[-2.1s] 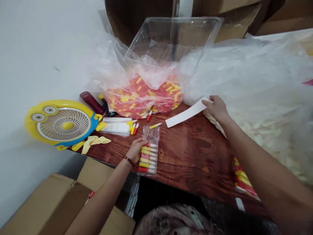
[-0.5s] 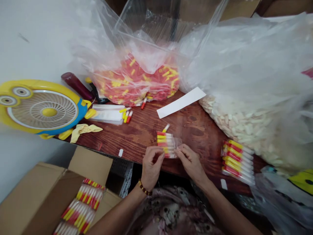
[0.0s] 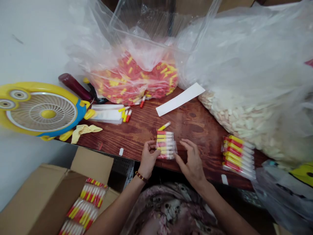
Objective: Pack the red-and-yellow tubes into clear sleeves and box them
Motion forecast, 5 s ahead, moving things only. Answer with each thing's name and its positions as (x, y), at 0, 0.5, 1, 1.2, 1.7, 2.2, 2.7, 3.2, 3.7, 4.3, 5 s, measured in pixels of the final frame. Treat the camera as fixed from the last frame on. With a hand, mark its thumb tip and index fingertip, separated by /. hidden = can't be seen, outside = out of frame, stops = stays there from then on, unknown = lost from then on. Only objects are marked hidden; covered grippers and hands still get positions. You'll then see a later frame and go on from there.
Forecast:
filled clear pack of tubes: (165, 145) (176, 153) (257, 163) (265, 156) (238, 145) stops
white card strip: (180, 100) (180, 100) (180, 100) (180, 100) (180, 100) (180, 100) (179, 98) (188, 107) (195, 112) (221, 102) (203, 102)
clear plastic sleeve: hidden hidden hidden hidden hidden hidden (107, 117) (117, 126) (141, 141) (159, 132) (157, 135)
left hand: (161, 150)/(155, 143) (165, 145)/(163, 138) (232, 154)/(231, 147) (242, 151)/(239, 140) (228, 145)/(219, 139) (145, 116)/(145, 113) (109, 114)/(106, 111) (118, 126)/(118, 130) (154, 136)/(151, 130) (164, 119)/(160, 123) (161, 121)/(156, 127)
right hand: (174, 154)/(175, 145) (183, 157)/(174, 151) (242, 147)/(241, 147) (253, 141)/(250, 141) (254, 141)/(255, 138) (194, 110)/(196, 109) (186, 100)/(187, 99) (196, 109)/(197, 108) (206, 113)/(209, 113) (237, 105)/(241, 112) (216, 104)/(218, 108)

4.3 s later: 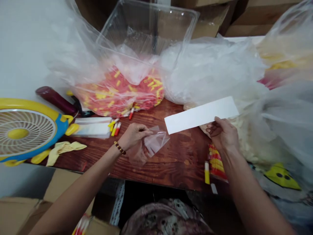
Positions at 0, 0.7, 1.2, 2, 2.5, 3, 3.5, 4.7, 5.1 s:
white card strip: (202, 115) (186, 116) (180, 118) (166, 127) (155, 136) (147, 146) (145, 156) (140, 165) (140, 165)
clear plastic sleeve: (148, 146) (144, 150) (132, 159) (139, 173) (147, 172) (145, 172) (145, 167) (139, 171) (139, 171)
yellow-capped tube: (207, 172) (207, 172) (207, 172) (207, 172) (207, 172) (207, 172) (207, 172) hidden (151, 131)
left hand: (152, 132)/(149, 137) (149, 135)/(145, 141) (143, 136)/(141, 143) (150, 144)/(149, 147) (152, 138)/(154, 140) (149, 133)/(152, 136) (146, 131)/(149, 135) (150, 142)/(148, 135) (151, 143)/(146, 138)
right hand: (214, 118)/(219, 124) (197, 117)/(200, 120) (192, 118)/(194, 121) (175, 120)/(178, 122) (164, 123)/(167, 124) (155, 128)/(156, 126) (151, 128)/(148, 126) unknown

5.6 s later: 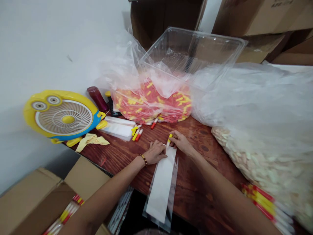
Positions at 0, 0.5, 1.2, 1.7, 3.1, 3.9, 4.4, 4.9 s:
yellow-capped tube: (169, 140) (166, 151) (166, 177) stops
yellow-capped tube: (136, 128) (136, 128) (136, 128) (135, 127) (160, 164) stops
red-capped tube: (139, 135) (139, 135) (139, 135) (139, 135) (139, 135) (163, 137) (170, 160) (167, 167)
right hand: (169, 137)/(169, 135) (165, 147)/(165, 145) (168, 147)/(168, 145) (137, 129)/(135, 128) (164, 140)/(163, 140) (162, 136)/(160, 131) (168, 153)/(167, 150) (160, 137)/(159, 139)

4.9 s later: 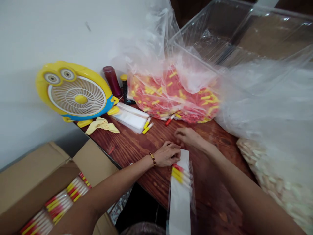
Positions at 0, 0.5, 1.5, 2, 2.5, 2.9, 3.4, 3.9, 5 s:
yellow-capped tube: (147, 129) (150, 131) (186, 165) (183, 173) stops
yellow-capped tube: (147, 123) (147, 123) (147, 123) (147, 123) (160, 124) (186, 149) (185, 155) (179, 180) (179, 180)
right hand: (176, 137)/(174, 139) (151, 132)/(150, 129) (184, 155)/(181, 155) (159, 125)/(156, 125) (162, 127)/(160, 122) (186, 147)/(185, 141) (185, 152)/(183, 149) (184, 154)/(183, 153) (172, 124)/(170, 121)

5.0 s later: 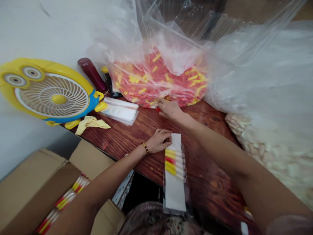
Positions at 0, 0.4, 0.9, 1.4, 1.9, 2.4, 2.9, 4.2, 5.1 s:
red-capped tube: (158, 108) (175, 135) (172, 144) (176, 154) (172, 161) stops
left hand: (171, 144)/(170, 144) (171, 143)/(170, 143) (173, 143)/(169, 143) (172, 144)/(169, 144) (171, 146)/(169, 146) (170, 143)/(169, 145) (174, 127)/(174, 127) (179, 123)/(179, 120) (168, 143)/(167, 143)
right hand: (161, 112)/(160, 109) (175, 129)/(176, 127) (170, 141)/(172, 140) (174, 143)/(174, 146) (172, 143)/(170, 141) (167, 145)/(162, 140) (204, 106)/(202, 103) unknown

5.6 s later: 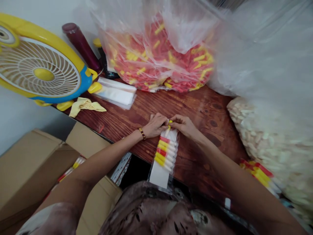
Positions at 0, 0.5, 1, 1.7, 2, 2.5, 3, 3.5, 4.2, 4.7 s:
white card strip: (164, 157) (164, 157) (160, 152) (160, 153) (161, 154) (164, 158) (165, 163) (170, 158) (170, 161) (168, 163)
clear plastic sleeve: (163, 163) (163, 163) (158, 159) (159, 160) (160, 161) (163, 164) (164, 168) (170, 161) (169, 168) (168, 169)
yellow-capped tube: (169, 127) (169, 129) (166, 134) (170, 137) (172, 139) (174, 141) (176, 144) (173, 139) (170, 139) (169, 141)
left hand: (167, 127)/(165, 127) (168, 126)/(166, 127) (168, 126)/(166, 126) (169, 126)/(165, 127) (168, 128)/(165, 129) (170, 130)/(167, 131) (170, 133)/(169, 132) (173, 130)/(171, 131) (170, 134)/(169, 133) (171, 134)/(169, 134)
right hand: (168, 124)/(170, 123) (170, 126)/(170, 125) (170, 126)/(170, 127) (170, 130)/(167, 130) (171, 131)/(170, 131) (174, 132)/(171, 133) (176, 135)/(175, 135) (175, 129)/(174, 130) (174, 133)/(175, 133) (172, 136)/(174, 134)

